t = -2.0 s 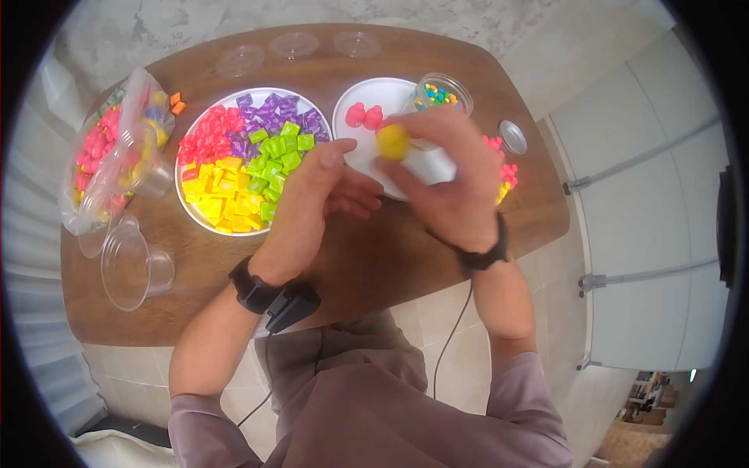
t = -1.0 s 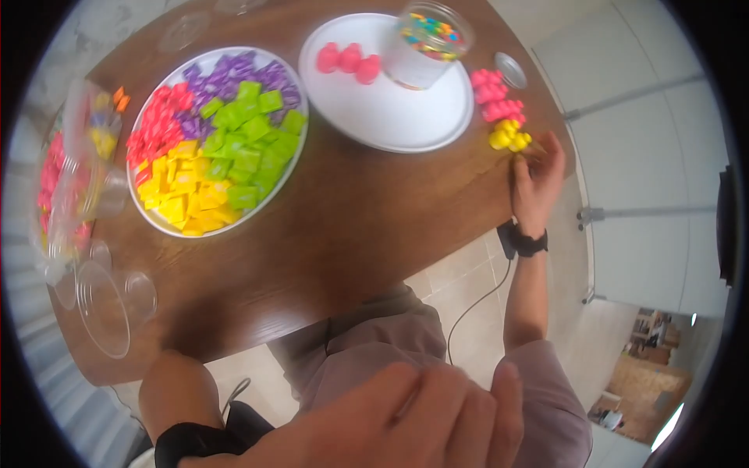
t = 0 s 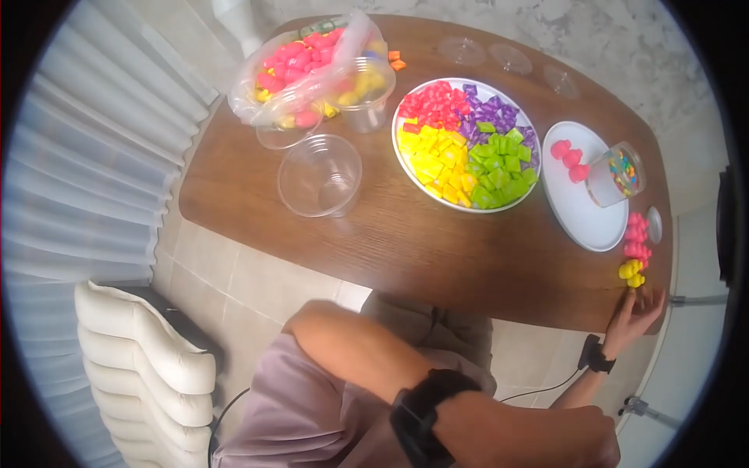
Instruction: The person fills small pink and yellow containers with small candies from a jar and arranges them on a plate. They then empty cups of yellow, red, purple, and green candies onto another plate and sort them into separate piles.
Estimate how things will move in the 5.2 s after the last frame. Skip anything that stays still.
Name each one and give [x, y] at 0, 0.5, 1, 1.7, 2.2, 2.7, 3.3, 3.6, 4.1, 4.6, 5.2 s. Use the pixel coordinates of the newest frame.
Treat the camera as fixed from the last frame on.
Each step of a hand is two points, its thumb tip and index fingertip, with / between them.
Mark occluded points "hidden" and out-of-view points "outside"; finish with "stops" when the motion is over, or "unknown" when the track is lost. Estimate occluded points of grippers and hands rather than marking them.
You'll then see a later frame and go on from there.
right hand: [636, 290]/[661, 288] [613, 280]/[658, 246] [556, 155]/[549, 126] [533, 182]/[529, 168] stops

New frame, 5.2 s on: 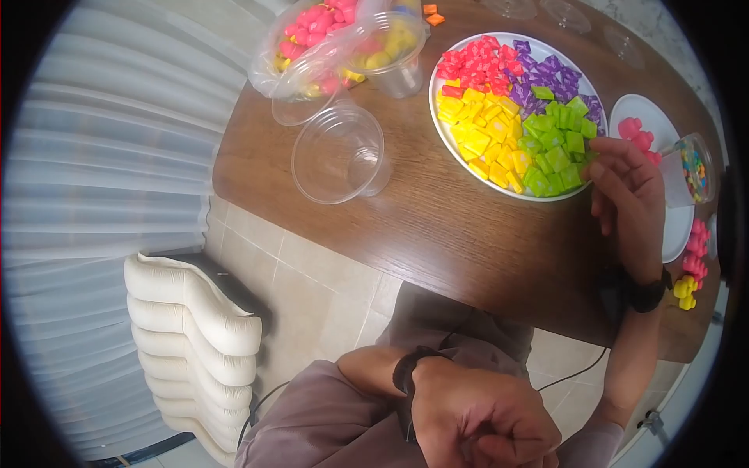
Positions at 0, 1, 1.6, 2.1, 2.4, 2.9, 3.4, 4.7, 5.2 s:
left hand: outside/[474, 447] outside/[473, 445] outside/[479, 452] outside/[481, 440] outside/[482, 444] outside/[480, 427] outside/[489, 438] [445, 407]/[524, 382] [594, 218]/[587, 178]

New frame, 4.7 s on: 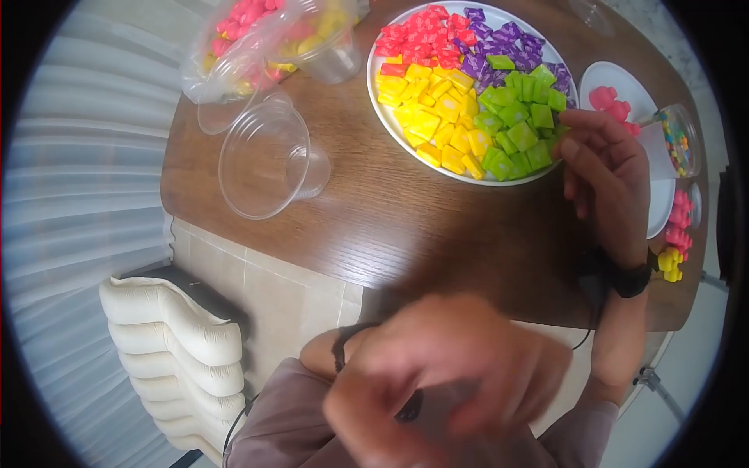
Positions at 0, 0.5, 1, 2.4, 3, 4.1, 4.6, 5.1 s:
small pink container body: [630, 130] [630, 130] hidden [570, 185] [572, 211] [567, 238] stops
small pink container lid: [637, 129] [637, 129] hidden [599, 184] [616, 169] [571, 193] stops
left hand: [395, 462]/[484, 439] [570, 207]/[561, 161] [608, 249]/[594, 253] [598, 205]/[593, 211] [600, 218]/[598, 218] [590, 253]/[593, 229] [594, 258]/[596, 233] [594, 261]/[593, 235]
right hand: [568, 144]/[561, 118] [573, 148]/[565, 123] [650, 119]/[643, 98] [612, 161]/[608, 175] [625, 150]/[620, 166] [694, 161]/[691, 147] [689, 151]/[685, 143] [695, 143]/[691, 133]

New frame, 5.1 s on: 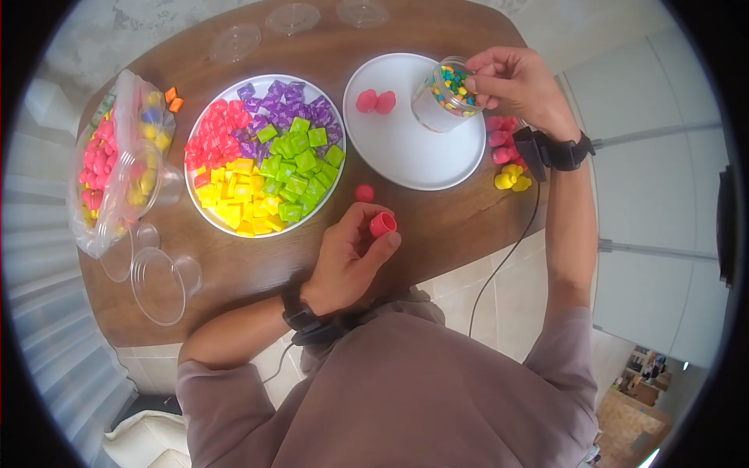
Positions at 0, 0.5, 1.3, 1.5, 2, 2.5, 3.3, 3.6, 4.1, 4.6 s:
small pink container body: [383, 225] [388, 223] [390, 232] [390, 228] [391, 256] [391, 248] [391, 235] [403, 223] [399, 244] [407, 263]
pinch of small candies: [468, 76] hidden hidden hidden hidden hidden [391, 235] [404, 224] [406, 244] [408, 263]
left hand: [395, 236]/[390, 216] [399, 239]/[393, 214] [401, 251]/[393, 227] [398, 245]/[392, 221] [366, 219]/[377, 195] [351, 233]/[373, 196] [388, 252]/[382, 205] [399, 248]/[392, 214] [399, 254]/[392, 234] [401, 276]/[400, 253]
right hand: [472, 81]/[468, 73] [387, 205]/[382, 185] [394, 210]/[389, 195] [391, 231]/[386, 212] [395, 263]/[392, 240] [362, 262]/[383, 239] [399, 242]/[414, 227] [409, 234]/[423, 216] [412, 224]/[416, 208] [379, 207]/[366, 190]

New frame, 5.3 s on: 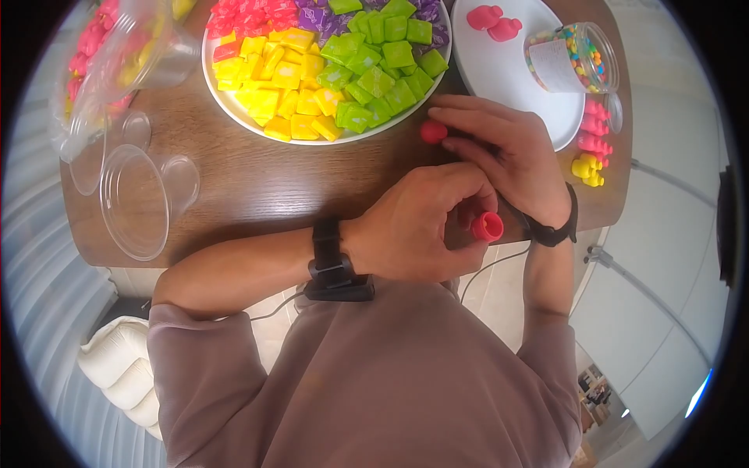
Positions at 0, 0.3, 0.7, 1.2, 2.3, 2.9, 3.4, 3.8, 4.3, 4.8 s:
small pink container body: [487, 227] [487, 230] [487, 225] [486, 209] [490, 203] [488, 202] [484, 204] [481, 206] stops
small pink container lid: [433, 131] [436, 139] [495, 143] [505, 187] [510, 192] [504, 200] [499, 201] [497, 205] [488, 211] [496, 203]
pinch of small candies: [489, 227] [489, 228] [487, 224] [485, 206] hidden hidden hidden hidden hidden hidden
left hand: [475, 244]/[484, 213] [474, 249]/[484, 218] [479, 245]/[487, 216] [486, 229]/[486, 197] [484, 225]/[492, 191] [483, 224]/[491, 190] [487, 222]/[484, 181] [484, 224]/[482, 182] [482, 220]/[479, 179] [484, 223]/[485, 183]
right hand: [458, 131]/[447, 108] [458, 149]/[447, 133] [503, 152]/[502, 131] [504, 208]/[517, 188] [508, 213]/[525, 189] [504, 218]/[508, 204] [490, 215]/[498, 192] [486, 213]/[495, 202] [479, 190]/[503, 209] [480, 203]/[501, 217]

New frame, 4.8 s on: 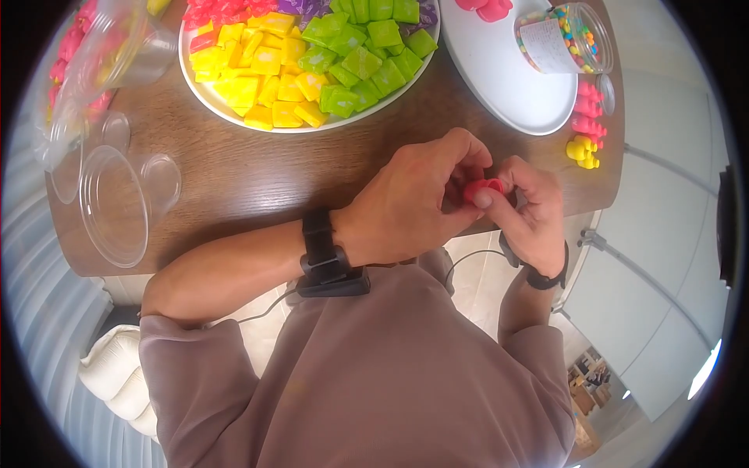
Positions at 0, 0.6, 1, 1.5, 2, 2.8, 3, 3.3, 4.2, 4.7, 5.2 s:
small pink container body: [474, 192] [473, 190] [470, 195] [468, 159] [474, 161] [486, 165] [484, 162] [484, 154] [477, 158] [484, 166] [484, 165]
small pink container lid: [493, 187] [484, 193] [479, 199] [483, 149] [489, 155] [496, 164] [494, 158] [496, 150] [503, 167] [520, 171] [511, 171]
left hand: [481, 209]/[481, 167] [482, 208]/[481, 164] [482, 215]/[484, 172] [475, 176]/[482, 141] [479, 179]/[483, 144] [483, 151]/[484, 143] [481, 146]/[483, 144] [482, 149]/[491, 138] [465, 127]/[493, 138] [475, 138]/[497, 139] [480, 133]/[500, 133]
right hand: [477, 187]/[499, 202] [480, 164]/[496, 185] [476, 182]/[489, 196] [473, 143]/[480, 160] [492, 149]/[473, 121] [488, 184]/[497, 146] [482, 176]/[496, 148] [489, 165]/[495, 147] [495, 186]/[511, 148] [503, 192]/[527, 157] [490, 189]/[523, 153]

